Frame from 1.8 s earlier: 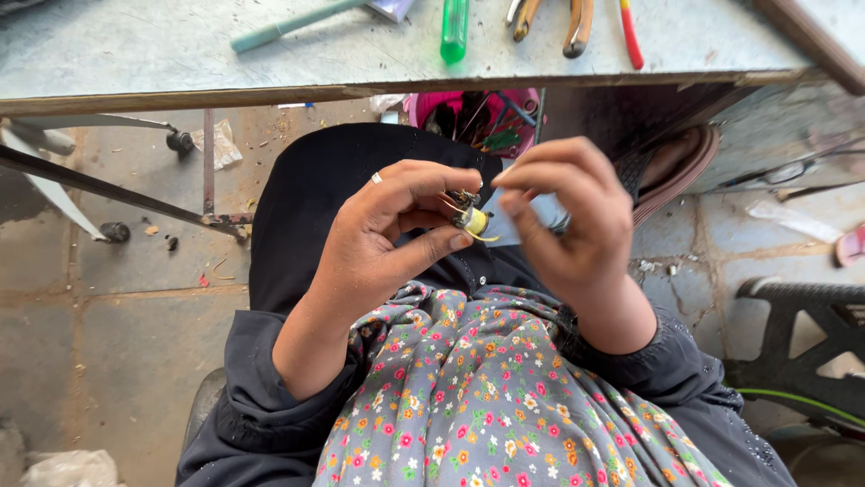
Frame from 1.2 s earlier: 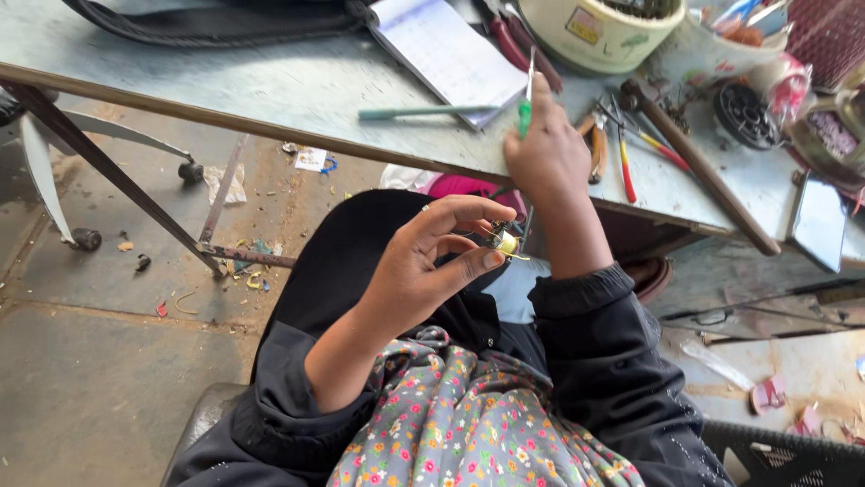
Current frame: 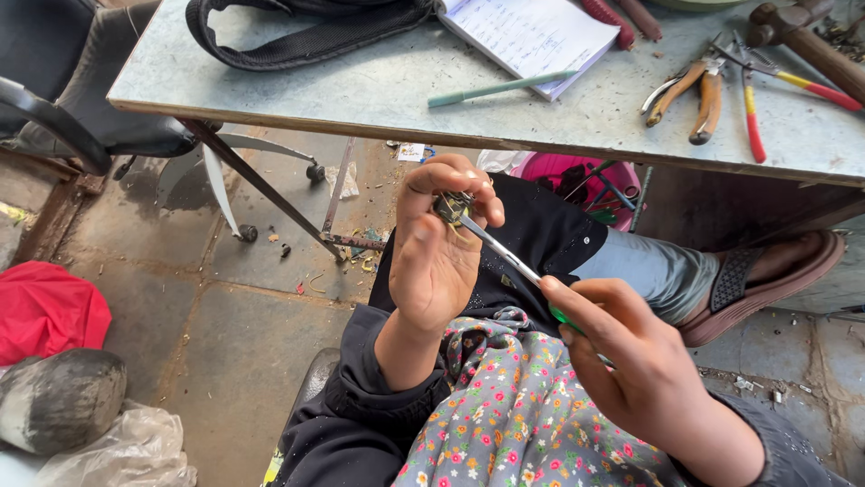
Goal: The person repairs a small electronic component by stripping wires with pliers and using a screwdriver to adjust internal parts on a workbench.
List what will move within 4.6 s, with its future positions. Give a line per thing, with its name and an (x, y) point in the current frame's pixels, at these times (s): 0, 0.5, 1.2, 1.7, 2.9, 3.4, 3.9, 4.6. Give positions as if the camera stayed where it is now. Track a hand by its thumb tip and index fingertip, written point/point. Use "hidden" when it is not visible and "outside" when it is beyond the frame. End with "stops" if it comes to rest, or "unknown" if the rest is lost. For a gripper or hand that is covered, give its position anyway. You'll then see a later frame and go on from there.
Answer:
small transformer coil with yellow tape: (453, 207) (441, 200) (435, 218) (433, 216) (440, 214) (445, 215) (433, 210) (433, 214)
green-handled screwdriver: (547, 291) (519, 281) (512, 292) (508, 304) (523, 280) (521, 288) stops
left hand: (439, 224)/(465, 183) (403, 182)/(439, 174) (415, 197)/(426, 204) (402, 196)/(417, 199) (417, 195)/(427, 194) (423, 189)/(440, 191) (410, 188)/(427, 189) (414, 196)/(424, 202)
right hand: (573, 333)/(555, 284) (544, 332)/(521, 278) (529, 339)/(510, 285) (516, 341)/(497, 282) (533, 327)/(511, 269) (534, 325)/(506, 277) (537, 323)/(516, 274) (535, 326)/(507, 273)

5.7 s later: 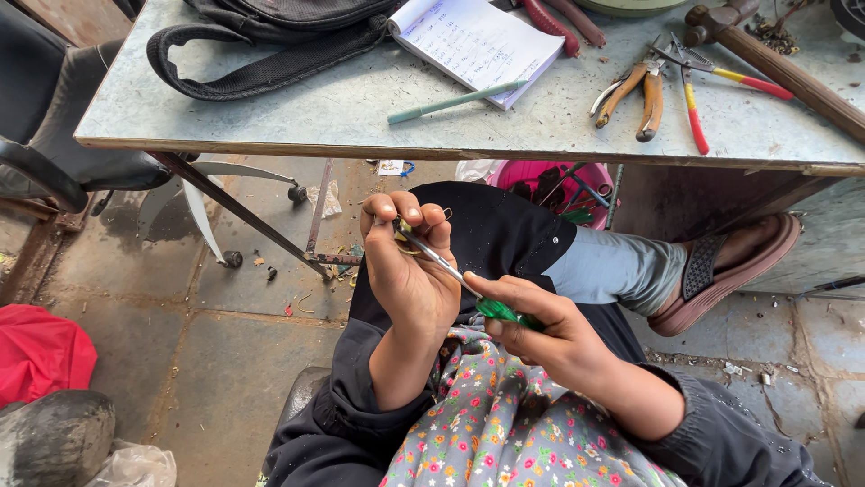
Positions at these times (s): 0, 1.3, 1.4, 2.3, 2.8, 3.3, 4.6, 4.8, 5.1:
small transformer coil with yellow tape: (401, 227) (551, 249) (556, 251) (564, 263) (570, 266) (553, 247) (559, 265) (560, 261) (567, 265)
green-handled screwdriver: (480, 299) (562, 80) stops
left hand: (383, 212)/(391, 214) (543, 267)/(553, 218) (551, 275)/(561, 224) (563, 293)/(571, 246) (568, 298)/(580, 251) (544, 268)/(554, 226) (566, 295)/(570, 245) (559, 278)/(567, 247) (564, 279)/(563, 256)
right hand: (487, 332)/(468, 279) (574, 261)/(582, 240) (576, 264)/(582, 244) (581, 273)/(595, 261) (584, 280)/(592, 267) (580, 267)/(583, 252) (579, 269)/(585, 260) (595, 259)/(596, 253) (599, 256)/(602, 255)

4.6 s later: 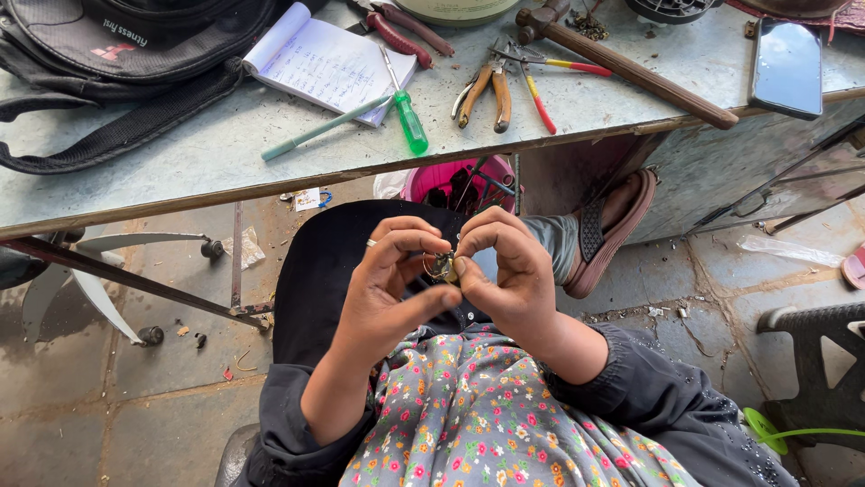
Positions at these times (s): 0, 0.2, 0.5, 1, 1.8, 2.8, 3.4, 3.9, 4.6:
small transformer coil with yellow tape: (442, 266) (444, 262) (449, 264) (434, 252) (431, 247) (425, 240) (381, 226) (427, 247) (434, 243)
left hand: (452, 292)/(444, 246) (445, 278)/(443, 248) (449, 278)/(442, 257) (433, 265)/(419, 246) (431, 258)/(430, 225) (426, 254)/(430, 220) (396, 239)/(378, 204) (430, 267)/(429, 240) (416, 250)/(425, 238)
right hand: (464, 266)/(465, 257) (475, 254)/(474, 248) (477, 251)/(478, 249) (475, 254)/(477, 253) (500, 235)/(498, 234) (452, 264)/(454, 236) (438, 326)/(408, 298) (438, 277)/(431, 264) (456, 243)/(464, 227)

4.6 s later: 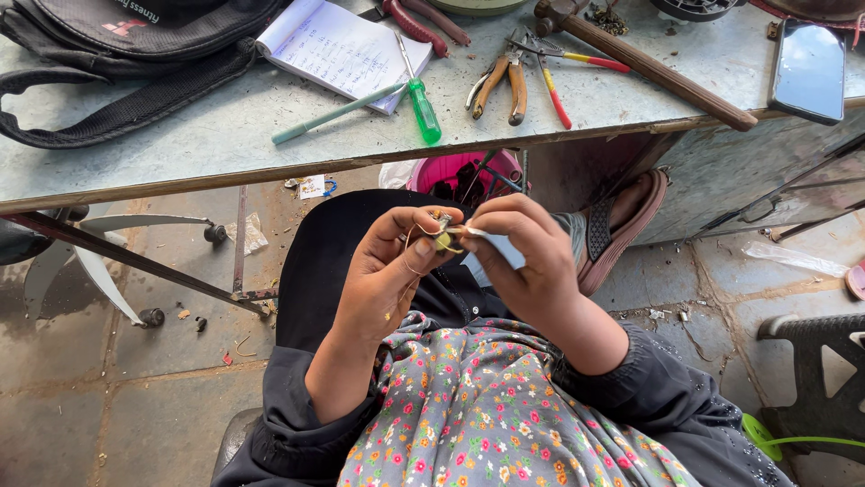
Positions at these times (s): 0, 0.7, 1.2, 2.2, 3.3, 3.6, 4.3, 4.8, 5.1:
small transformer coil with yellow tape: (443, 235) (448, 235) (443, 241) (453, 246) (365, 204) (391, 203) (408, 213) (439, 221) (446, 221)
curled yellow wire piece: hidden (475, 254) (478, 253) (489, 256) (500, 207) (500, 206) hidden hidden hidden
left hand: (425, 242)/(435, 230) (447, 254)/(448, 234) (445, 251)/(444, 228) (441, 257)/(444, 230) (343, 222)/(330, 177) (369, 211)/(377, 188) (378, 206)/(401, 197) (427, 227)/(434, 208) (440, 231)/(445, 205)
right hand: (466, 236)/(476, 220) (461, 246)/(464, 230) (458, 245)/(463, 233) (463, 248)/(466, 235) (501, 202)/(505, 194) (498, 197)/(507, 190) (623, 168)/(635, 139) (453, 239)/(456, 213) (458, 233)/(460, 207)

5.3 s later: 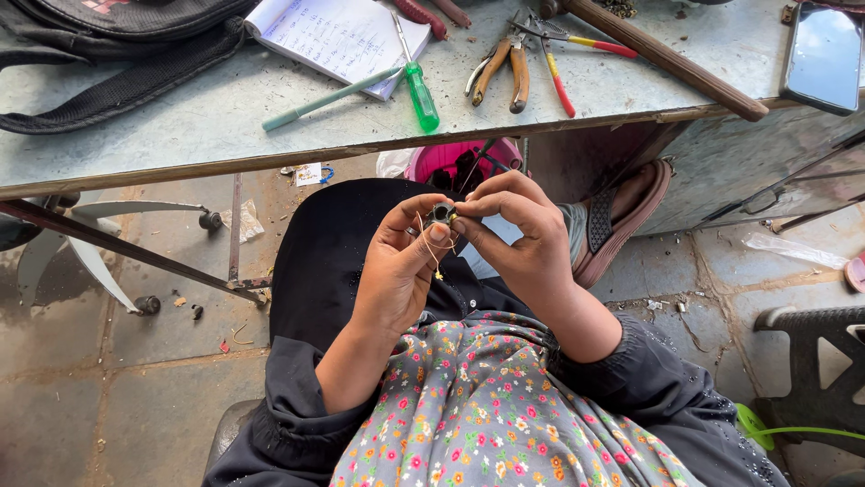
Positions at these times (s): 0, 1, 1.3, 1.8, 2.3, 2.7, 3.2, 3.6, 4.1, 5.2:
small transformer coil with yellow tape: (443, 215) (445, 225) (443, 225) (441, 226) (441, 229) (450, 236) (449, 243) (458, 244) (456, 242) (464, 243)
left hand: (440, 228)/(440, 201) (432, 231)/(441, 204) (442, 241)/(442, 208) (434, 237)/(441, 220) (441, 246)/(443, 213) (450, 250)/(452, 221) (457, 264)/(452, 220) (453, 257)/(458, 227) (458, 270)/(449, 226) (461, 261)/(453, 230)
right hand: (457, 224)/(461, 204) (463, 234)/(458, 209) (460, 238)/(462, 222) (493, 211)/(495, 203) (459, 242)/(459, 223) (469, 239)/(472, 228) (471, 238)/(478, 225) (481, 229)/(482, 223) (468, 237)/(474, 228) (473, 243)/(484, 231)

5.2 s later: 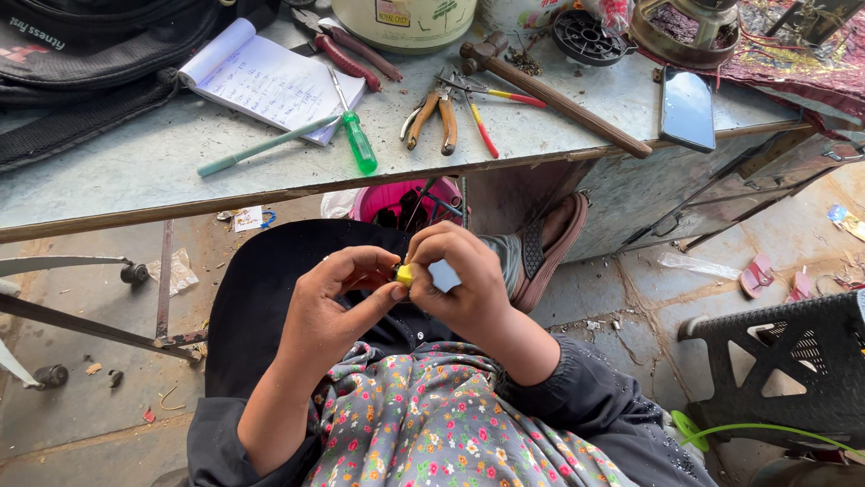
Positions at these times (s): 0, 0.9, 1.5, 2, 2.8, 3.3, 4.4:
small transformer coil with yellow tape: (403, 273) (393, 268) (395, 271) (401, 257) (385, 270) (387, 265) (384, 276)
left hand: (400, 290)/(392, 261) (391, 283)/(386, 255) (402, 289)/(397, 254) (398, 277)/(381, 254) (384, 280)/(386, 249) (379, 277)/(402, 254) (395, 283)/(405, 260)
right hand: (411, 272)/(420, 261) (406, 273)/(410, 257) (421, 264)/(427, 262) (420, 255)/(430, 251) (393, 289)/(405, 282) (438, 251)/(447, 249) (417, 267)/(415, 251)

